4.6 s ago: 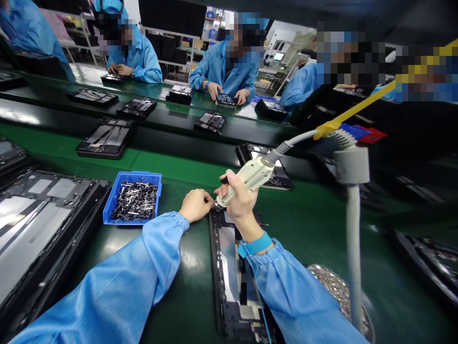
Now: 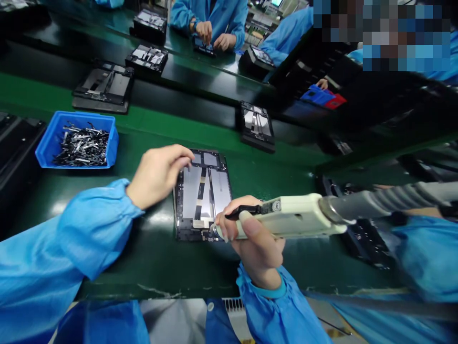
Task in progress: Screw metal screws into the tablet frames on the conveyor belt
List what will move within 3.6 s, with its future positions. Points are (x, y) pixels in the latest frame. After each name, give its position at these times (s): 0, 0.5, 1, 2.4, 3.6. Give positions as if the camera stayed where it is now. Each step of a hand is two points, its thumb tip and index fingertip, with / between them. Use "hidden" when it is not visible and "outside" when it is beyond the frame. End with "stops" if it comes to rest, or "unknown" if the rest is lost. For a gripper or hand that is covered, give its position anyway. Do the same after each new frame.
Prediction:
cream electric screwdriver: (290, 217) (397, 256) (367, 216) (368, 206) (216, 102)
small thin metal bracket: (190, 164) (219, 200) (213, 196) (178, 147) (183, 153)
left hand: (186, 159)/(192, 161) (215, 195)/(215, 201) (213, 191)/(213, 194) (178, 143)/(177, 149) (179, 153)/(183, 155)
right hand: (242, 215)/(228, 216) (344, 248)/(290, 225) (332, 197)/(304, 197) (339, 189)/(309, 187) (192, 95)/(189, 110)

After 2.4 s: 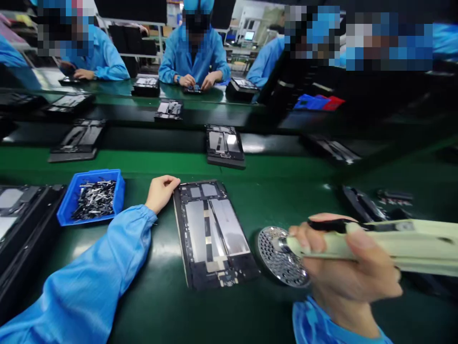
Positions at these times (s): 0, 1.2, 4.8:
cream electric screwdriver: (383, 245) (201, 150) (351, 234)
right hand: (342, 225)/(312, 221) (180, 148)/(181, 157) (313, 217)/(301, 222)

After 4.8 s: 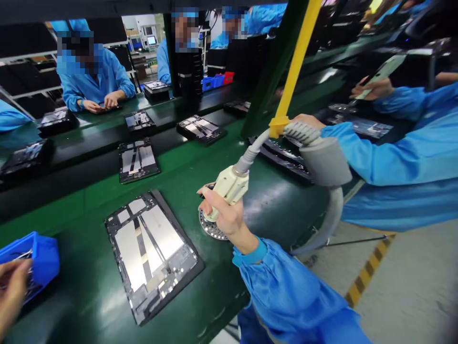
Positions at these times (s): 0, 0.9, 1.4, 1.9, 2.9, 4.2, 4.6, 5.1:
cream electric screwdriver: (229, 188) (223, 192) (149, 269) (150, 279) (238, 193) (198, 200) (117, 192) (87, 194)
small thin metal bracket: hidden hidden (95, 246) (172, 231) (168, 234) (117, 218) (123, 220) (126, 219)
right hand: (201, 190)/(205, 196) (199, 193)/(205, 200) (132, 285)/(134, 278) (137, 295)/(139, 285) (212, 190)/(211, 199) (182, 193)/(183, 200) (91, 200)/(109, 203) (63, 201)/(79, 205)

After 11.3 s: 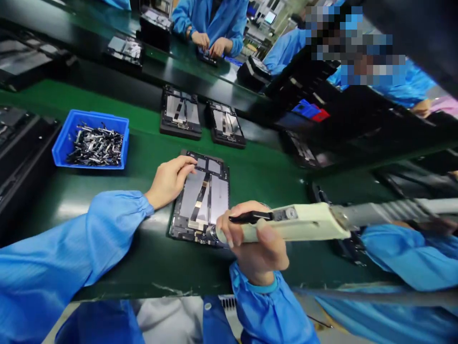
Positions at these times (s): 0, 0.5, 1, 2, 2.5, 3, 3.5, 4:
cream electric screwdriver: (290, 224) (285, 236) (429, 252) (321, 206) (346, 211) (340, 181) (238, 113) (213, 116)
small thin metal bracket: (196, 167) (207, 188) (207, 188) (180, 148) (186, 150) (184, 151) (185, 155) (184, 155)
left hand: (190, 166)/(196, 165) (200, 189)/(208, 189) (202, 191)/(206, 192) (182, 151)/(174, 145) (188, 146)/(176, 150) (181, 149)/(179, 152) (183, 151)/(182, 156) (179, 155)/(181, 157)
right hand: (261, 221)/(235, 217) (245, 237)/(226, 227) (398, 244)/(336, 212) (300, 191)/(286, 197) (315, 193)/(295, 197) (310, 165)/(281, 172) (216, 101)/(209, 117) (192, 105)/(191, 120)

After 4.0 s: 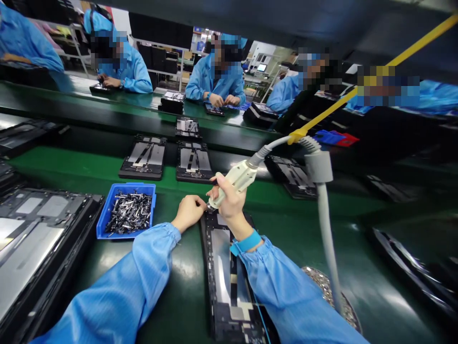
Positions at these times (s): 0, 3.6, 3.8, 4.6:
cream electric screwdriver: (236, 182) (386, 294) outside (370, 333)
right hand: (215, 174)/(214, 183) (350, 278)/(347, 293) (407, 299)/(372, 291) (312, 321)/(287, 308)

